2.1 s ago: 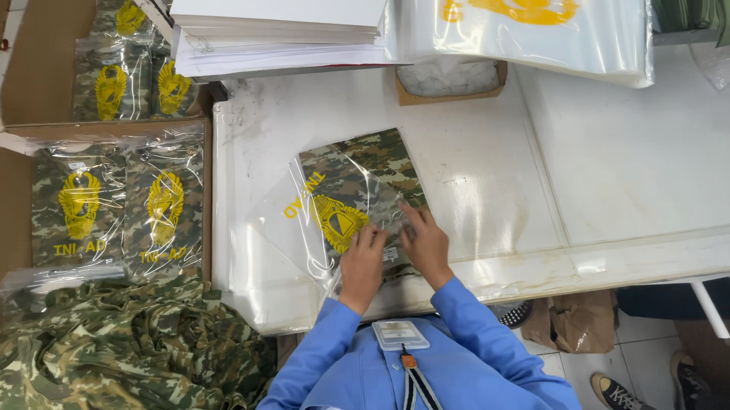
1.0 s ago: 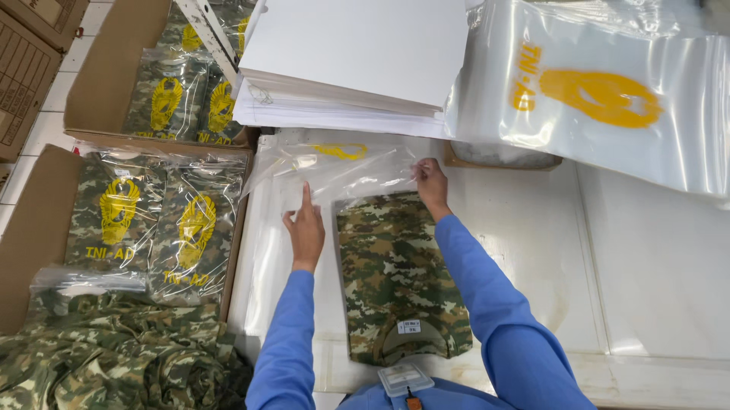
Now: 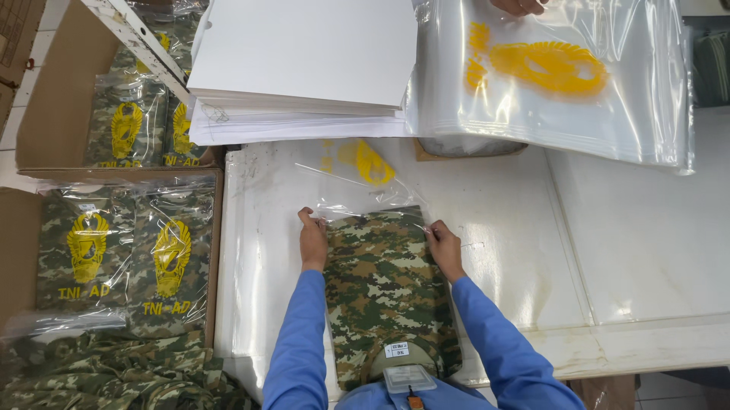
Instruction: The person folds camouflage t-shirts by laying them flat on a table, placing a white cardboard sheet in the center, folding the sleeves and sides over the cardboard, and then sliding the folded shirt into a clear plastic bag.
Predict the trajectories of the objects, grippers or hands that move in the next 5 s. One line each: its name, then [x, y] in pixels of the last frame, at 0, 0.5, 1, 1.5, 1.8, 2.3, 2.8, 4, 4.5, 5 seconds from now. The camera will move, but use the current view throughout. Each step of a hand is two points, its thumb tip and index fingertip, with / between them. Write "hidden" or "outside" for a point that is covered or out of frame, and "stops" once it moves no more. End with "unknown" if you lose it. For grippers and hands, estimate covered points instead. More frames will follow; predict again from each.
folded camouflage t-shirt: [388, 294] [386, 283] [383, 286] [375, 293] [368, 297] [368, 297] [368, 297] [345, 282] [124, 223] [164, 244]
clear plastic bag with yellow emblem: [367, 180] [359, 181] [352, 181] [343, 184] [349, 182] [356, 231] [370, 294] [343, 276] [126, 218] [165, 245]
left hand: [321, 221]/[313, 213] [317, 219]/[312, 219] [316, 235]/[312, 237] [299, 250]/[294, 240] [303, 243]/[293, 237] [311, 322]/[301, 319] [326, 408]/outside [323, 375]/[315, 350] outside outside
right hand: [427, 229]/[429, 232] [323, 272]/[314, 269] [325, 254]/[321, 259] [390, 234]/[424, 207] [413, 227]/[417, 230] [429, 310]/[430, 307] [451, 370]/[457, 378] [385, 284]/[387, 279] [170, 245]/[175, 231] [190, 280]/[195, 271]

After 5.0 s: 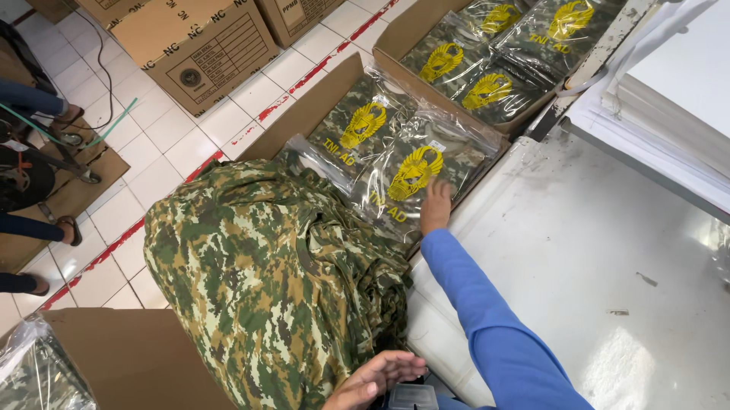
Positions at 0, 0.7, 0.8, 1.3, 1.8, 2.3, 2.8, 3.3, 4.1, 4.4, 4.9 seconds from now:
camouflage t-shirt: [262, 279] [262, 279] [264, 289] [298, 346] outside outside outside outside outside outside [613, 377]
left hand: [376, 385]/[412, 358] [356, 322]/[334, 321] [346, 328]/[340, 325] outside outside outside outside outside outside outside [538, 262]/[541, 244]
right hand: [427, 209]/[433, 206] [420, 265]/[413, 257] [422, 287]/[411, 279] [394, 390]/[375, 408] outside outside outside outside outside outside outside

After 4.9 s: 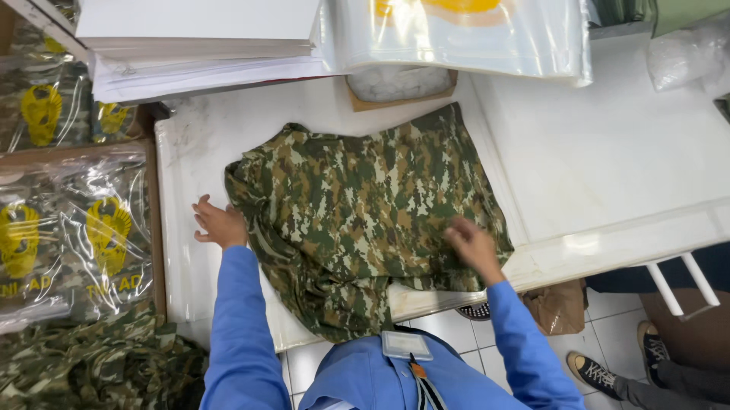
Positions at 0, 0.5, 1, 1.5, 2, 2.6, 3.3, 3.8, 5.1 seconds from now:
camouflage t-shirt: [365, 216] [360, 208] [372, 240] [376, 230] [362, 209] [355, 215] [371, 215] stops
white cardboard sheet: [200, 18] [200, 18] [200, 18] [200, 18] [200, 18] [200, 18] [200, 18] outside [264, 285]
left hand: [232, 207]/[214, 196] [288, 301]/[276, 292] [262, 275]/[253, 260] [230, 195]/[228, 189] [249, 180]/[228, 167] [229, 314]/[218, 316] [232, 234]/[215, 222] [287, 30]/[280, 10] [189, 212]/[196, 215]
right hand: [440, 241]/[448, 227] [504, 220]/[513, 221] [510, 201]/[524, 204] [492, 160]/[499, 157] [448, 132]/[456, 118] [514, 241]/[528, 245] [532, 231]/[540, 225] [434, 204]/[432, 189] [355, 255]/[354, 248]

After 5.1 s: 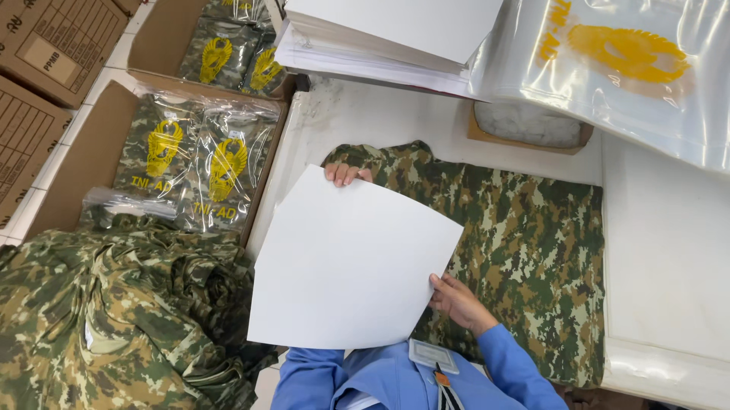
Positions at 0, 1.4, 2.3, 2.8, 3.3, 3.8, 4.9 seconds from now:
camouflage t-shirt: [479, 251] [479, 251] [461, 241] [460, 238] [450, 249] [456, 249] [458, 266]
white cardboard sheet: [348, 264] [366, 241] [385, 279] stops
left hand: [321, 178]/[326, 182] [336, 274]/[319, 255] [339, 159]/[333, 147] [316, 185]/[323, 182] [308, 211]/[316, 213] [316, 215]/[318, 214] [334, 229]/[335, 213]
right hand: [431, 274]/[429, 267] [438, 242]/[443, 248] [555, 195]/[565, 184] [602, 241]/[601, 233] [431, 209]/[438, 190] [504, 251]/[501, 246] [381, 268]/[373, 261]

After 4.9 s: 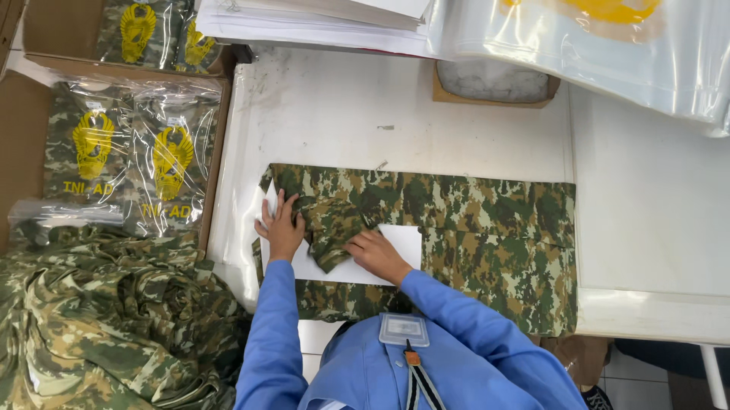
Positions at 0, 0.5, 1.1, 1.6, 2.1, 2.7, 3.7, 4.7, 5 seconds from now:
camouflage t-shirt: [431, 245] [431, 246] [429, 252] [422, 231] [439, 239] [427, 237] [431, 228] stops
left hand: [298, 215]/[297, 197] [288, 270]/[265, 260] [292, 313]/[297, 318] [311, 229]/[317, 219] [312, 247]/[302, 235] [299, 242]/[293, 245] [311, 230]/[296, 223] [304, 231]/[295, 231] [304, 229]/[294, 229]
right hand: [354, 251]/[344, 245] [516, 294]/[522, 280] [585, 326]/[602, 313] [566, 247]/[584, 244] [544, 231]/[555, 217] [364, 195]/[371, 193] [320, 220]/[325, 214] [461, 81]/[463, 80] [451, 75]/[453, 71]

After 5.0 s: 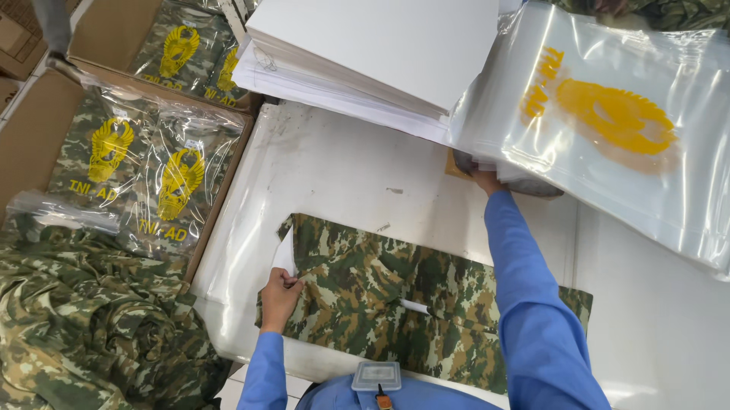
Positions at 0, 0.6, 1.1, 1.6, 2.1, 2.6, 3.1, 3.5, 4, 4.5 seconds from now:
camouflage t-shirt: [431, 305] [418, 303] [416, 302] [421, 307] [432, 310] [386, 303] [387, 305] [377, 306] [297, 295] [340, 312]
white cardboard sheet: [284, 253] [284, 253] [284, 253] [284, 253] [284, 253] [284, 253] [284, 253] [284, 253] [217, 274] [331, 226]
small clear plastic clip: hidden [347, 254] [303, 285] [298, 281] hidden hidden hidden hidden hidden hidden
left hand: [300, 282]/[290, 281] [298, 287]/[291, 284] [299, 291]/[290, 289] [299, 289]/[288, 288] [299, 287]/[286, 286] [266, 282]/[262, 272] [380, 315]/[386, 299] [360, 328]/[367, 314] [271, 329]/[252, 322] [292, 280]/[282, 272]
right hand: [472, 159]/[473, 154] [350, 256]/[347, 249] [310, 282]/[306, 283] [301, 276]/[300, 280] [312, 291]/[308, 286] [461, 311]/[450, 285] [548, 350]/[535, 328] [488, 312]/[506, 308] [320, 257]/[320, 231] [398, 359]/[404, 338]

